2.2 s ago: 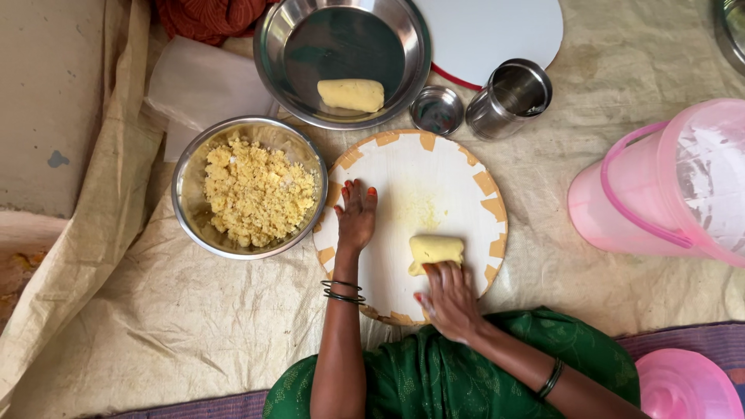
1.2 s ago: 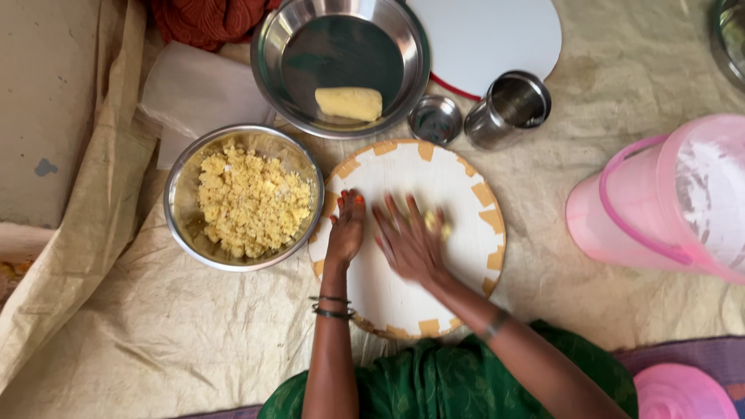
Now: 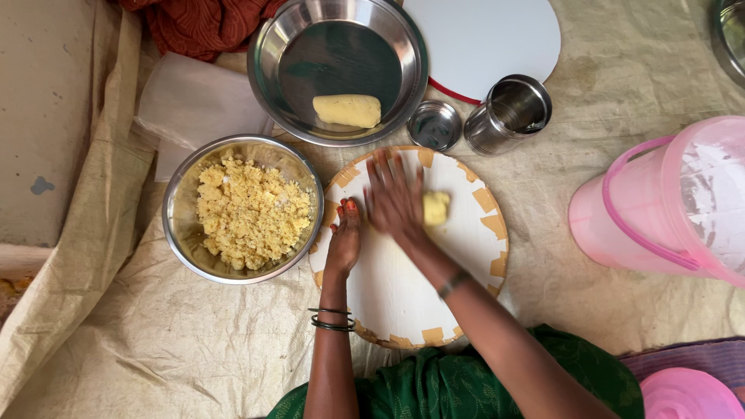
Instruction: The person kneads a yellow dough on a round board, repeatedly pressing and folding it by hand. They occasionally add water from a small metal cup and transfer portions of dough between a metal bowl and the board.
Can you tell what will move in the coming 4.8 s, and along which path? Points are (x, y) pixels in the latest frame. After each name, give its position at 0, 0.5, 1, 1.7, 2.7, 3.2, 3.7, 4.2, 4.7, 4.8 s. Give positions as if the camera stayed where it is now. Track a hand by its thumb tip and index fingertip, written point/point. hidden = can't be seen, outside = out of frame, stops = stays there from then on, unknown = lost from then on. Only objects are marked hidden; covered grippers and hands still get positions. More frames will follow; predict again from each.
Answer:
yellow dough lump: (417, 208) (416, 245) (410, 230) (406, 202) (410, 247) (397, 240) (409, 226) (417, 240) (375, 203) (374, 202)
left hand: (351, 206)/(348, 199) (356, 204)/(348, 194) (355, 205)/(346, 195) (356, 208)/(347, 198) (403, 239)/(390, 207) (347, 206)/(332, 198) (352, 204)/(333, 205) (353, 202)/(332, 202) (346, 204)/(332, 202) (345, 204)/(332, 204)
right hand: (367, 188)/(373, 157) (416, 244)/(416, 211) (417, 213)/(408, 189) (380, 152)/(398, 118) (419, 229)/(406, 205) (371, 252)/(377, 233) (387, 255)/(394, 216) (399, 236)/(442, 218) (358, 198)/(369, 186) (354, 199)/(369, 187)

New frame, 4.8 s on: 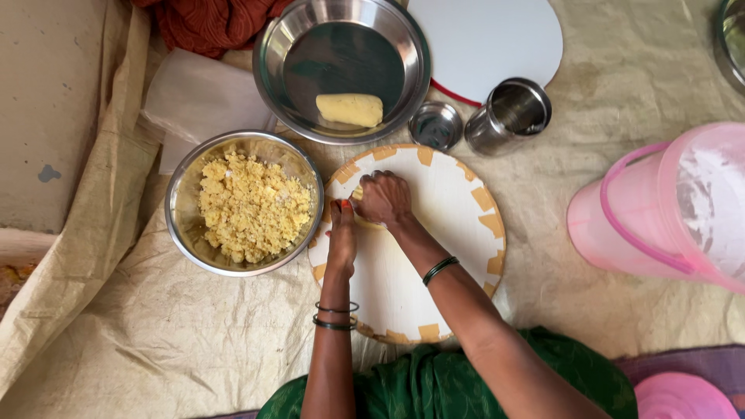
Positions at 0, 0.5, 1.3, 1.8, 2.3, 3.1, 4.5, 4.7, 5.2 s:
yellow dough lump: (372, 204) (410, 251) (394, 229) (397, 244) (422, 239) (402, 256) (411, 239) stops
left hand: (344, 205)/(332, 205) (343, 203)/(331, 202) (351, 205)/(331, 201) (350, 203)/(333, 201) (352, 204)/(332, 200) (351, 203)/(337, 202) (347, 200)/(335, 196) (349, 199)/(342, 195) (360, 193)/(346, 187)
right hand: (353, 200)/(369, 189) (390, 287)/(406, 251) (373, 221)/(386, 207) (379, 277)/(393, 244) (419, 289)/(421, 262) (365, 282)/(390, 240) (388, 269)/(394, 241) (395, 232)/(397, 234) (353, 111)/(357, 72)

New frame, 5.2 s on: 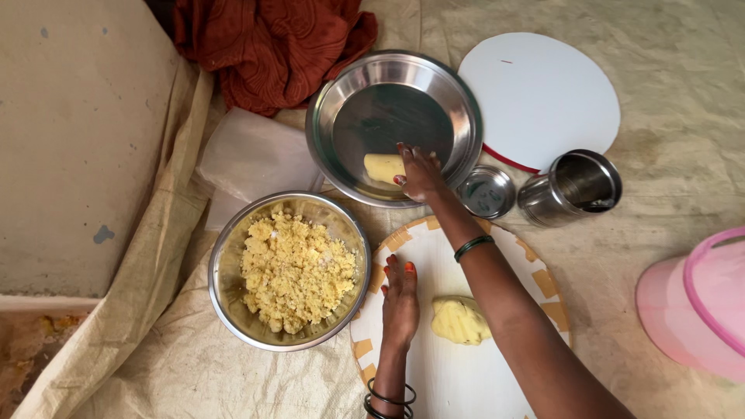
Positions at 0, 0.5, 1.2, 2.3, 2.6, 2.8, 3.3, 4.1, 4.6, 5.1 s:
yellow dough lump: (461, 320) (461, 320) (461, 320) (468, 323) (462, 294) (462, 284) (465, 326) (466, 352) (458, 305) (457, 308)
yellow dough log: (393, 170) (388, 177) (467, 264) hidden hidden hidden hidden hidden hidden hidden
left hand: (407, 267)/(391, 256) (405, 265)/(387, 254) (393, 266)/(387, 251) (480, 362)/(471, 284) (478, 326)/(451, 273) (481, 304)/(449, 254) (475, 353)/(458, 292) (499, 408)/(460, 338) (467, 292)/(450, 284) (468, 288)/(449, 284)
right hand: (396, 178)/(401, 142) (388, 197)/(390, 160) (467, 284)/(468, 235) (446, 345)/(472, 294) (450, 288)/(465, 268) (455, 261)/(464, 263) (457, 348)/(474, 300) (458, 378)/(469, 339) (463, 290)/(463, 287) (461, 285)/(462, 284)

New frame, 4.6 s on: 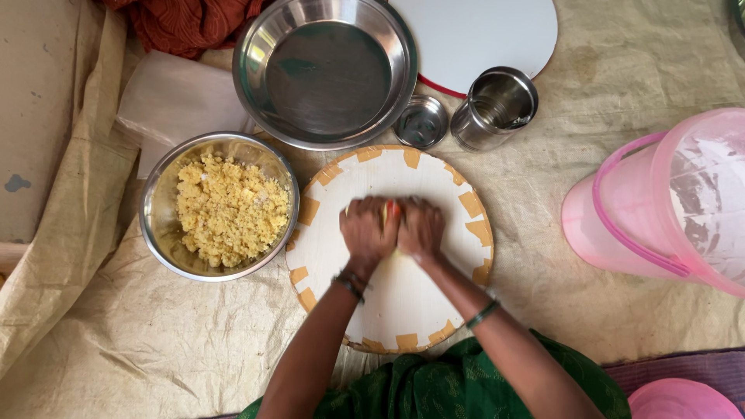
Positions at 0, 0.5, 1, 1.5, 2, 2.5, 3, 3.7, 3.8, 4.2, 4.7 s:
yellow dough lump: (391, 221) (392, 225) (392, 258) (395, 211) (391, 220) (395, 254) (399, 255) (393, 242) (394, 238) (405, 196) (390, 226)
left hand: (395, 207)/(386, 204) (397, 204)/(384, 203) (418, 335)/(384, 266) (420, 206)/(392, 193) (409, 227)/(382, 202) (408, 293)/(386, 249) (351, 230)/(353, 209) (348, 219)/(336, 200) (347, 219)/(334, 198) (323, 209)/(324, 205) (326, 213)/(322, 208)
right hand: (393, 207)/(397, 205) (394, 203)/(399, 204) (384, 306)/(397, 263) (398, 192)/(407, 196) (392, 214)/(399, 202) (392, 290)/(402, 248) (439, 218)/(425, 209) (364, 245)/(372, 222) (363, 233)/(373, 217) (401, 161)/(395, 170) (364, 256)/(378, 226)

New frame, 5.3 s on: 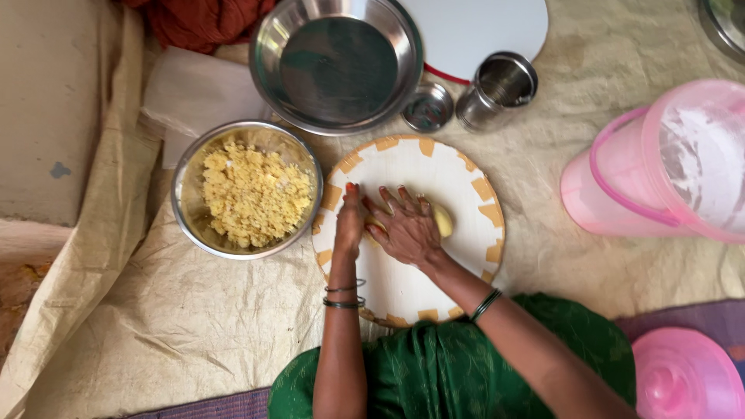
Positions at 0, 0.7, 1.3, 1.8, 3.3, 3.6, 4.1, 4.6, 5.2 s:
yellow dough lump: (411, 220) (406, 218) (429, 185) (405, 208) (409, 210) (433, 232) (394, 177) (427, 229) (407, 192)
right hand: (367, 229)/(367, 198) (358, 236)/(372, 206) (462, 154)/(438, 155) (381, 204)/(375, 180) (385, 223)/(394, 202) (412, 259)/(429, 232) (371, 131)/(379, 112) (419, 257)/(427, 226) (366, 168)/(377, 150)

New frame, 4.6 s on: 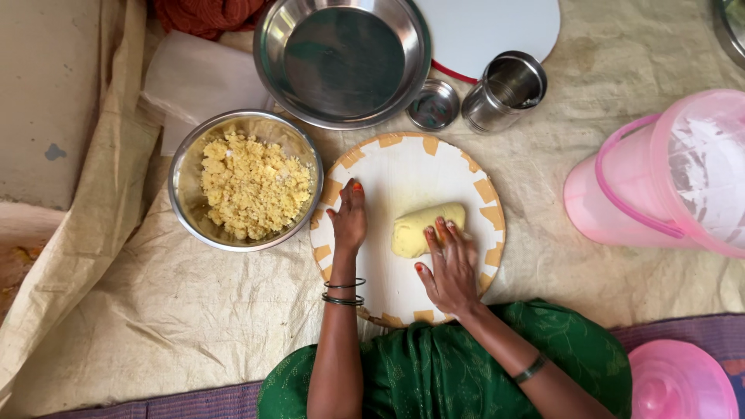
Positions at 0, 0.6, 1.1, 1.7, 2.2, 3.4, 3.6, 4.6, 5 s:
yellow dough lump: (427, 229) (409, 190) (422, 231) (441, 185) (430, 208) (424, 191) (435, 188) (412, 219) (420, 236)
right hand: (419, 258)/(428, 226) (368, 165)/(380, 146) (383, 264)/(394, 223) (469, 139)/(449, 148) (400, 175)/(413, 149) (414, 157)/(428, 163) (438, 150)/(437, 159) (372, 239)/(374, 201) (389, 273)/(387, 237)

